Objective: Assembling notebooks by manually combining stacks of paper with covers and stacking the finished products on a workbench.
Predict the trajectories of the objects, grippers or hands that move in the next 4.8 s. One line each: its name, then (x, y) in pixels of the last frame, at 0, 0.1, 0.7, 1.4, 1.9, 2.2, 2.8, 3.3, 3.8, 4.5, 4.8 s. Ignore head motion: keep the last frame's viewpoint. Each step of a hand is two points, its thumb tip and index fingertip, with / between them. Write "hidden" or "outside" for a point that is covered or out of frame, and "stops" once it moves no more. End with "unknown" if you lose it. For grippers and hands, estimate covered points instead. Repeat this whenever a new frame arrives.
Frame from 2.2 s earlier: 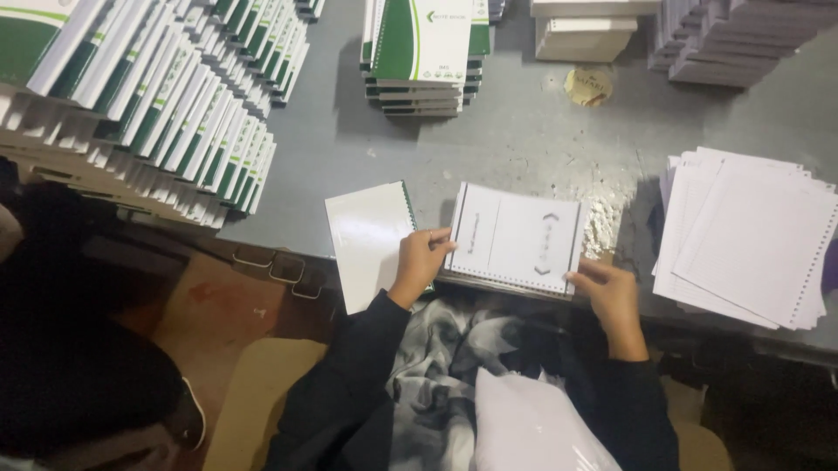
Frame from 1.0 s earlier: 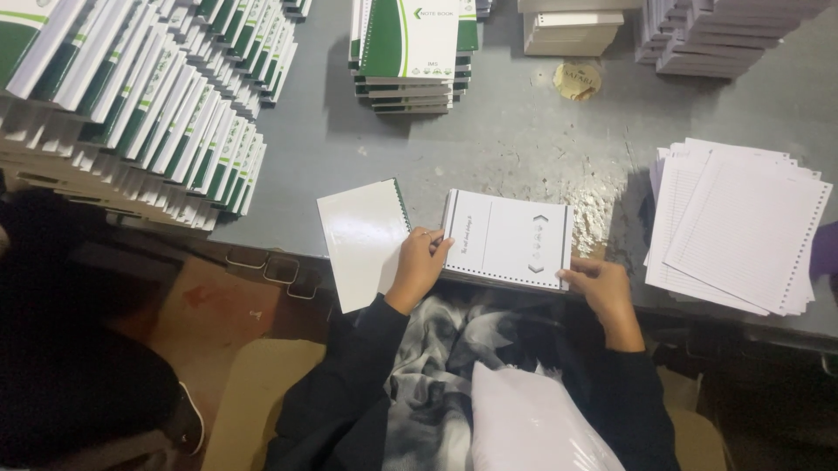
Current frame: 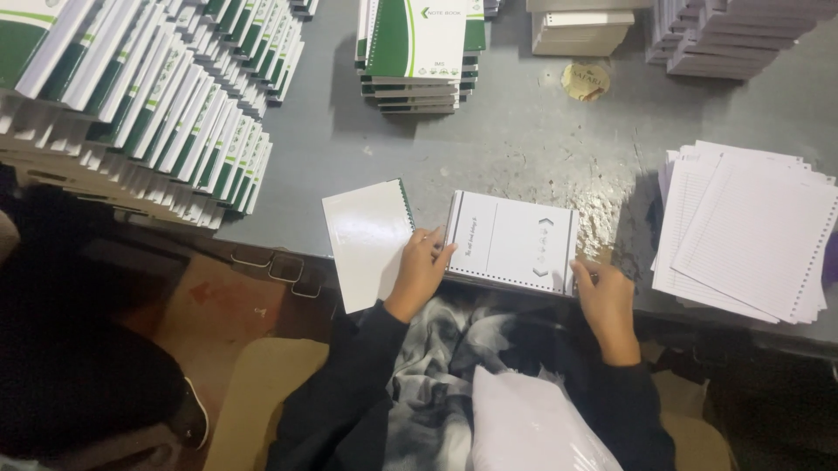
green and white notebook cover: (369, 243) (369, 243) (387, 221) (512, 256) (513, 236) (512, 239) (509, 241) (511, 240) (506, 286) (507, 243) (508, 238)
punched paper stack with title page: (511, 242) (511, 244) (512, 244) hidden hidden hidden hidden hidden hidden (509, 228) (510, 221)
left hand: (456, 245)/(443, 228) (452, 275)/(438, 225) (322, 269)/(339, 251) (450, 257)/(436, 234) (457, 243)/(442, 224) (457, 243)/(443, 225) (456, 243)/(443, 226) (443, 254)/(419, 229) (431, 303)/(413, 277) (431, 250)/(434, 237) (436, 247)/(436, 233)
right hand: (575, 262)/(584, 265) (586, 263)/(592, 261) (437, 341)/(428, 323) (590, 262)/(600, 250) (563, 241)/(585, 225) (560, 240)/(580, 225) (559, 241)/(581, 223) (585, 274)/(613, 255) (570, 319)/(596, 301) (561, 266)/(571, 262) (560, 264)/(571, 255)

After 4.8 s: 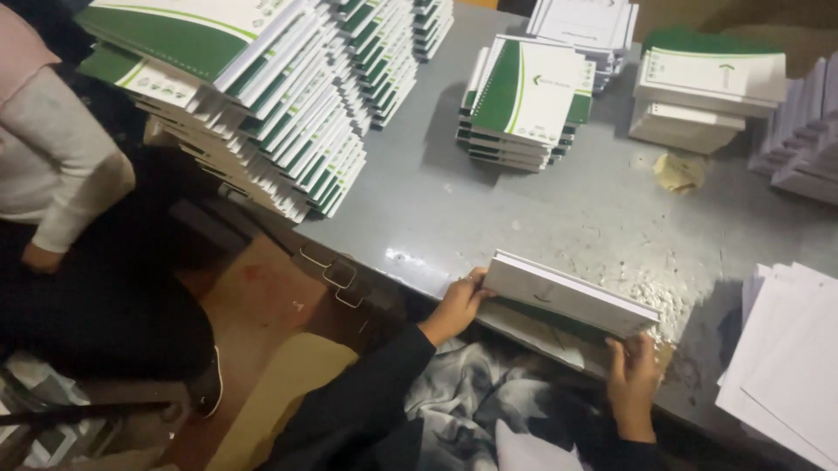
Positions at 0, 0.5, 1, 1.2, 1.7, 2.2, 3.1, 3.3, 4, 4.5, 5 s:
green and white notebook cover: (566, 301) (511, 318) (472, 348) (451, 357) (245, 87) (212, 14) (199, 15) (196, 15) outside stops
left hand: (492, 289)/(496, 276) (432, 318)/(447, 294) (370, 333)/(395, 291) (349, 342)/(383, 296) (171, 248)/(205, 228) (136, 249)/(166, 231) (147, 242)/(175, 226) (158, 238)/(181, 221) (72, 160)/(9, 129) (120, 72)/(56, 39) (131, 56)/(71, 25)
right hand: (614, 342)/(628, 336) (574, 360)/(583, 324) (542, 264)/(497, 292) (464, 320)/(431, 311) (292, 87)/(284, 97) outside/(232, 1) unknown

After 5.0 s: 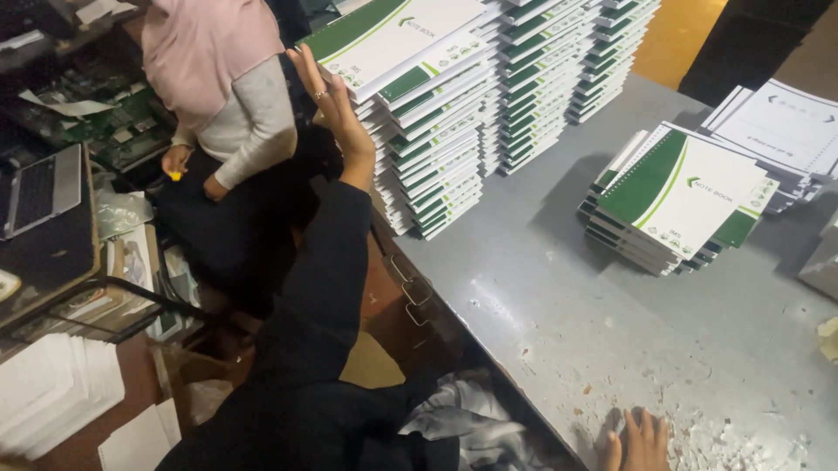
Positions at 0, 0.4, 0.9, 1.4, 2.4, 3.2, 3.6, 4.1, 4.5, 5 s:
green and white notebook cover: (680, 191) (680, 191) (680, 191) (680, 191) (680, 191) (680, 191) (683, 189) (683, 216) (629, 351) (666, 448)
punched paper stack with title page: hidden hidden hidden hidden hidden hidden hidden (631, 172) (628, 264) (635, 369)
left hand: (331, 80)/(302, 48) (326, 118)/(303, 89) (343, 114)/(317, 90) (337, 119)/(316, 94) (356, 160)/(353, 153) (605, 200)/(596, 212) (627, 199)/(603, 206) (623, 230)/(617, 225) (569, 363)/(570, 328) (602, 441)/(597, 426)
right hand: (615, 432)/(627, 413) (614, 432)/(626, 412) (616, 434)/(625, 413) (616, 431)/(628, 414) (614, 432)/(626, 411) (624, 443)/(634, 420) (625, 444)/(631, 422) (636, 447)/(633, 425) outside/(682, 440) outside

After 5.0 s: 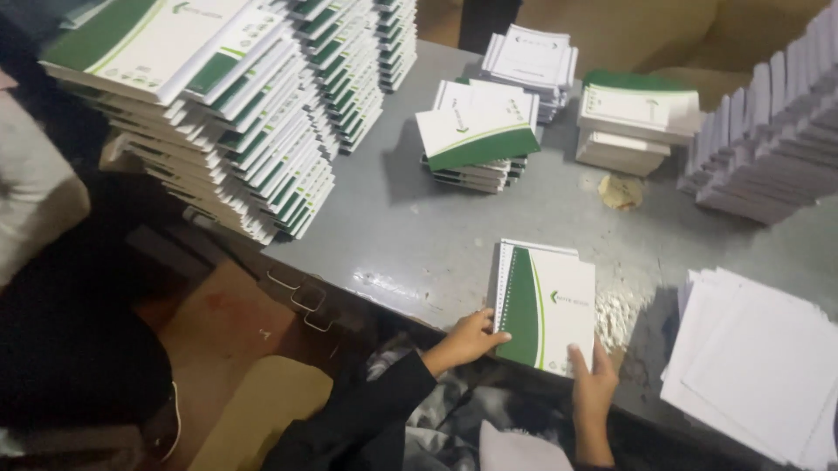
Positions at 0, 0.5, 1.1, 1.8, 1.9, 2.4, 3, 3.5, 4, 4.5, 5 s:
green and white notebook cover: (547, 311) (493, 302) (437, 277) stops
punched paper stack with title page: (508, 268) (546, 301) (539, 302) (533, 310) (531, 316) (527, 344) (498, 357) (491, 328) (585, 343) (502, 337) (565, 319)
cream punched back cover: hidden hidden hidden hidden hidden (562, 412) (559, 347) stops
left hand: (508, 335)/(500, 328) (480, 318)/(484, 302) (406, 285)/(398, 263) (503, 325)/(496, 302) (496, 334)/(488, 312) (487, 367)/(487, 366) (468, 371)/(467, 365) (446, 340)/(435, 316) (501, 352)/(512, 328) (475, 332)/(479, 312) (535, 320)/(529, 327)
right hand: (573, 347)/(587, 332) (504, 356)/(518, 323) (557, 348)/(581, 331) (571, 360)/(586, 342) (570, 371)/(583, 353) (589, 408)/(577, 406) (598, 406)/(592, 412) (589, 395)/(548, 384) (579, 399)/(590, 358) (532, 366)/(564, 337) (577, 348)/(591, 326)

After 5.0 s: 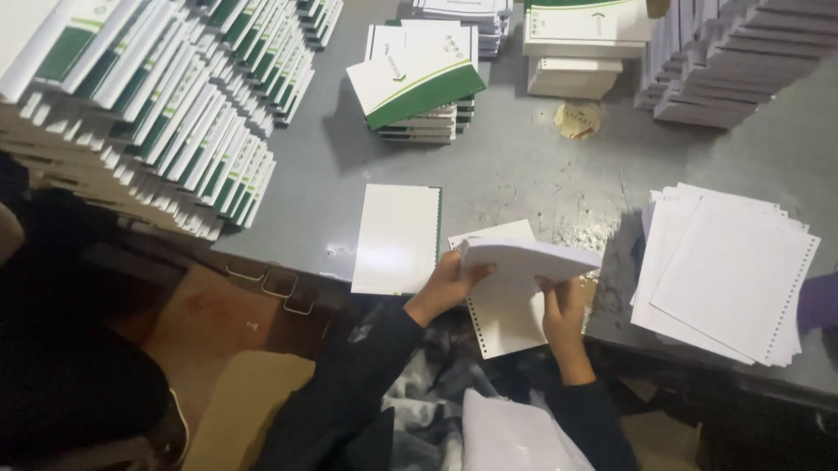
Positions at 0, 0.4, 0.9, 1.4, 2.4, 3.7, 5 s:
punched paper stack with title page: (528, 258) (520, 267) (523, 253) (500, 284) (508, 272) (515, 269) (517, 265)
left hand: (496, 264)/(491, 272) (498, 274)/(493, 256) (496, 272)/(486, 269) (483, 277)/(473, 278) (524, 263)/(521, 272) (532, 271)/(533, 265) (524, 262)/(525, 243)
right hand: (548, 283)/(559, 259) (540, 287)/(553, 263) (518, 298)/(535, 294) (519, 308)/(535, 284) (526, 286)/(545, 261) (526, 288)/(554, 263) (522, 282)/(552, 257)

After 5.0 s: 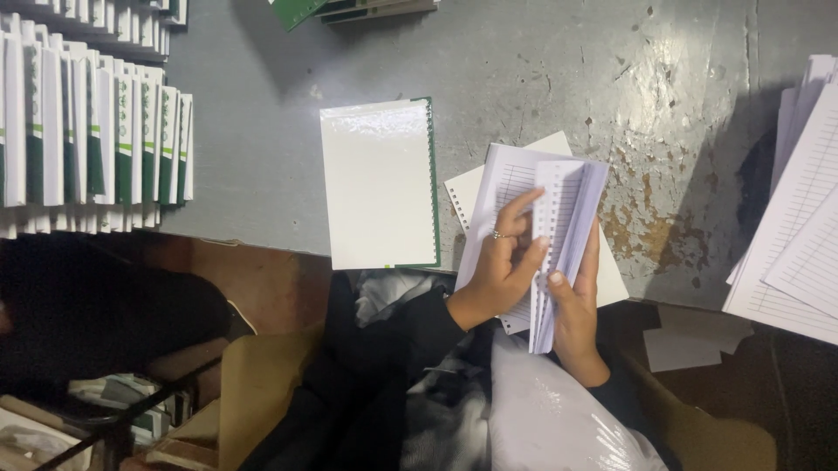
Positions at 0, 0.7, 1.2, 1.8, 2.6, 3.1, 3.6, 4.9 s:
punched paper stack with title page: (537, 241) (535, 241) (534, 241) (535, 242) (518, 265) (520, 263) (524, 284) (623, 249)
cream punched back cover: (467, 199) (467, 199) (467, 199) (467, 199) (467, 199) (467, 199) (467, 199) (468, 224)
loose lined sheets: hidden hidden hidden hidden (538, 257) outside outside outside
left hand: (547, 239)/(551, 205) (559, 244)/(561, 229) (549, 241)/(560, 238) (549, 237)/(552, 236) (492, 251)/(508, 200) (447, 304)/(447, 316) (492, 310)/(494, 309) (460, 261)/(477, 195)
right hand: (544, 270)/(594, 215) (550, 267)/(598, 214) (547, 267)/(595, 214) (549, 265)/(596, 214) (559, 315)/(573, 281) outside (510, 363)/(522, 339) (674, 303)/(710, 285)

